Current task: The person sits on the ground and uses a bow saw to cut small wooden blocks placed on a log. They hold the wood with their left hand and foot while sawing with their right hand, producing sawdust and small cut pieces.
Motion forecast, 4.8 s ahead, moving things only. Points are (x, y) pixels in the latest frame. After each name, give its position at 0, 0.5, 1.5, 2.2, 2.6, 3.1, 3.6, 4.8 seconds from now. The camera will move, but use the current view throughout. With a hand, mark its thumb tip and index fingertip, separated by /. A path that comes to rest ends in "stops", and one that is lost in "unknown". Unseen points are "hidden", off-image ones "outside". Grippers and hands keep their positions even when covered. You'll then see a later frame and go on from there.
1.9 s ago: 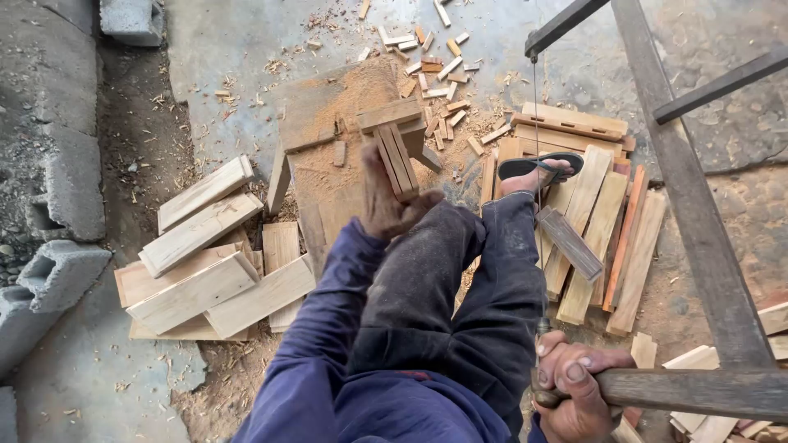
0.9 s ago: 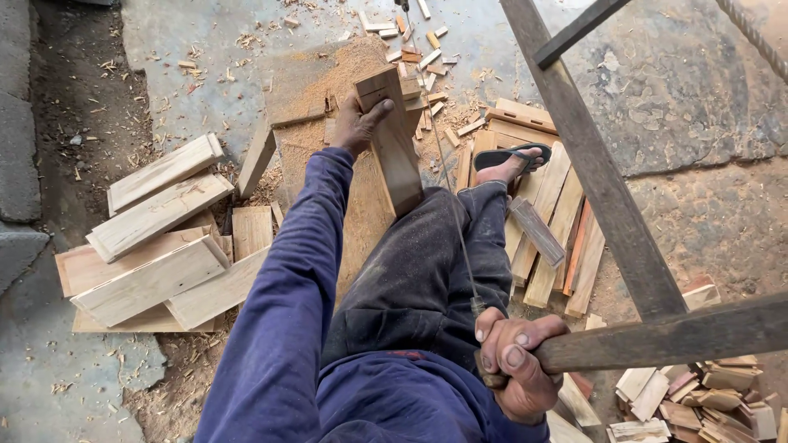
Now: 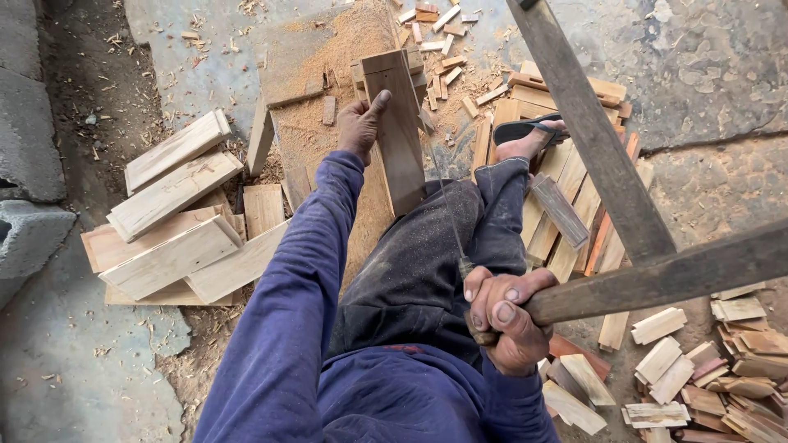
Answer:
wooden bow saw: (573, 98) (571, 84) (538, 68) (528, 84) (528, 98) (516, 64) (505, 27) (502, 22)
brown wooden board with marked ends: (396, 133) (395, 149) (393, 158) stops
left hand: (386, 95)/(379, 114) (392, 86)/(382, 61) (388, 81)/(374, 83) (388, 82)/(374, 86) (390, 82)/(375, 86) (378, 76)/(373, 93) (374, 74)/(370, 91) (367, 79)/(367, 98)
right hand: (505, 307)/(518, 296) (496, 280)/(509, 271) (489, 231)/(497, 227) (507, 250)/(497, 267) (502, 273)/(501, 289) (490, 222)/(488, 240) (460, 139)/(457, 159) (461, 130)/(463, 149)

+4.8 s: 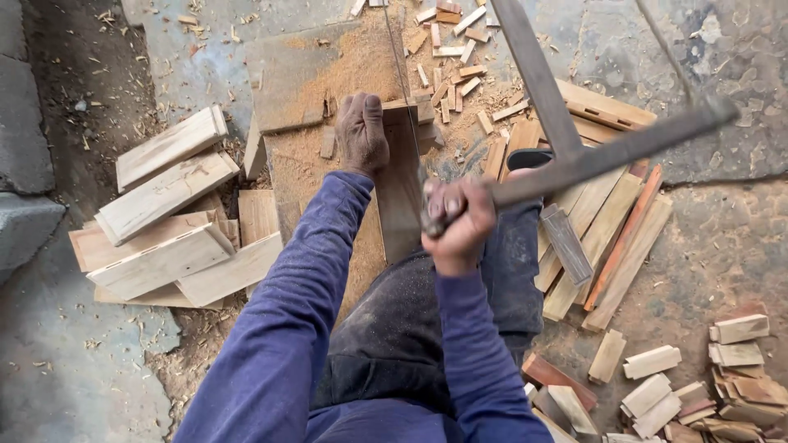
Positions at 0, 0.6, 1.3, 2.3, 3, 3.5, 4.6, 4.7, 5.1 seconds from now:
wooden bow saw: (532, 62) (559, 151) (546, 94) (551, 135) (606, 69) (590, 94) (606, 110) (603, 110) (609, 117)
brown wooden board with marked ends: (396, 180) (397, 178) (395, 178) (395, 183) (404, 159) (408, 154) (407, 138) (406, 137) (408, 143)
left hand: (373, 96)/(373, 113) (377, 95)/(376, 108) (377, 91)/(375, 105) (378, 99)/(377, 111) (390, 93)/(384, 98) (390, 133)/(390, 108) (408, 124)/(399, 88) (408, 122)/(402, 86) (412, 128)/(404, 94)
right hand: (473, 178)/(473, 198) (529, 384)/(525, 396) (521, 279)/(517, 300) (541, 368)/(530, 373) (524, 177)/(523, 194) (496, 203)/(500, 211) (493, 185)/(500, 187) stops

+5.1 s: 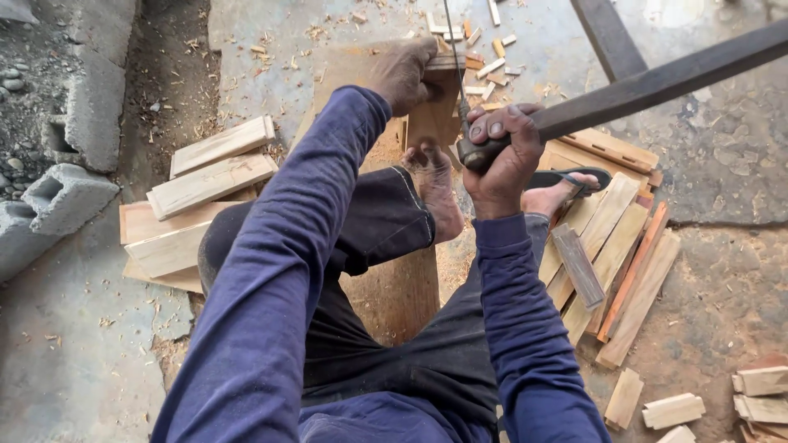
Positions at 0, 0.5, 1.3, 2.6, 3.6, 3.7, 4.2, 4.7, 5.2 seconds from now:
wooden bow saw: (606, 31) (599, 30) (609, 96) (601, 69) (604, 60) (614, 104) (608, 52) (602, 50) (604, 70)
left hand: (438, 94)/(435, 63) (423, 84)/(418, 68) (428, 86)/(422, 84) (431, 96)/(425, 81) (427, 89)/(424, 77) (430, 88)/(420, 72) (430, 89)/(425, 75) (432, 94)/(426, 70) (427, 82)/(429, 70)
right hand: (514, 106)/(519, 112) (493, 131)/(502, 131) (544, 291)/(526, 314) (522, 189)/(511, 211) (540, 189)/(519, 218) (564, 323)/(552, 347) (541, 173)/(523, 199) (521, 151)/(509, 171) (528, 201)/(516, 221)

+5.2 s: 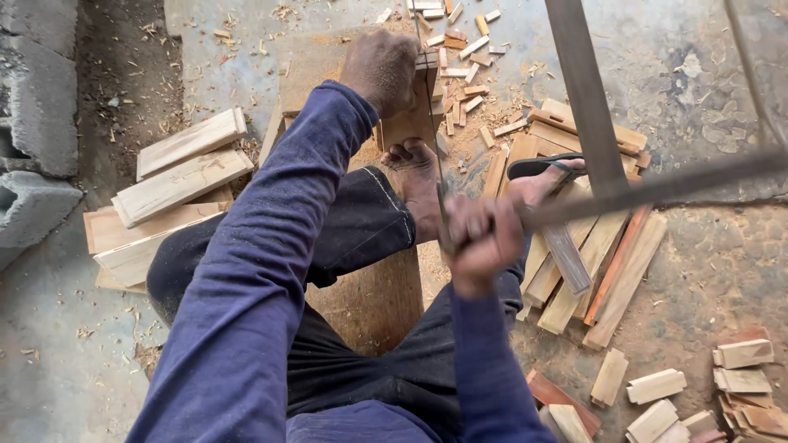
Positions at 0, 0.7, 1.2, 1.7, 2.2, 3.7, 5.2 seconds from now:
wooden bow saw: (581, 68) (573, 35) (601, 71) outside (538, 253) (502, 259) (642, 180)
brown wooden board with marked ends: (412, 111) (414, 110) (420, 112) (408, 124) (404, 110) (376, 130) (359, 132)
left hand: (404, 77)/(405, 65) (409, 79)/(403, 72) (416, 93)/(411, 82) (430, 111)/(394, 48) (424, 115)/(385, 89) (402, 131)/(413, 97) (406, 131)/(408, 90)
right hand: (509, 204)/(497, 224) (509, 138)/(497, 166) (515, 231)/(511, 227) (593, 402)/(592, 387) (480, 363)/(488, 362) (467, 315)/(471, 323) (553, 347)/(563, 341)

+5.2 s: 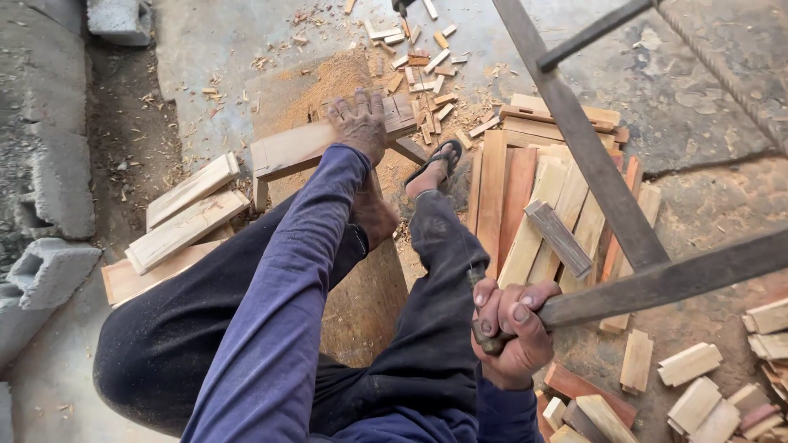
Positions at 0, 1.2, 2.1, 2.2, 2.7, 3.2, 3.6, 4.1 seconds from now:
wooden bow saw: (576, 129) (530, 143) (522, 129) (528, 136) (492, 77) (532, 129) (503, 86) (497, 84)
right hand: (520, 309)/(531, 303) (520, 288)/(514, 306) (512, 296)/(522, 312) (514, 309)/(526, 325) (450, 167)/(459, 180) (523, 304)/(535, 316) (461, 183)/(470, 201) (456, 173)/(466, 191)

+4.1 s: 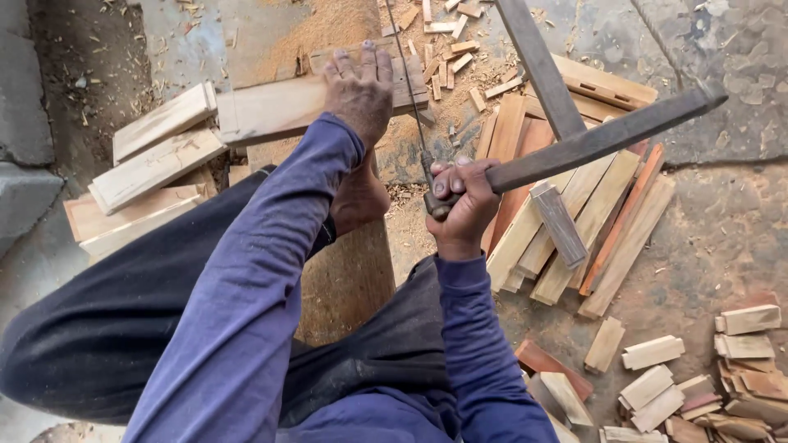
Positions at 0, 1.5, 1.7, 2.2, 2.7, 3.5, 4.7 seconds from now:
wooden bow saw: (533, 55) (546, 105) (543, 99) (544, 102) (589, 175) (556, 194) (570, 95)
left hand: (381, 89)/(377, 46) (379, 89)/(373, 49) (380, 96)/(373, 48) (378, 91)/(373, 50) (374, 101)/(379, 47) (383, 123)/(384, 48) (390, 135)/(372, 64)
right hand: (466, 163)/(475, 186) (488, 298)/(497, 314) (481, 280)/(493, 298) (500, 289)/(505, 301) (511, 313)/(524, 318) (498, 318)/(509, 321) (495, 286)/(507, 285)

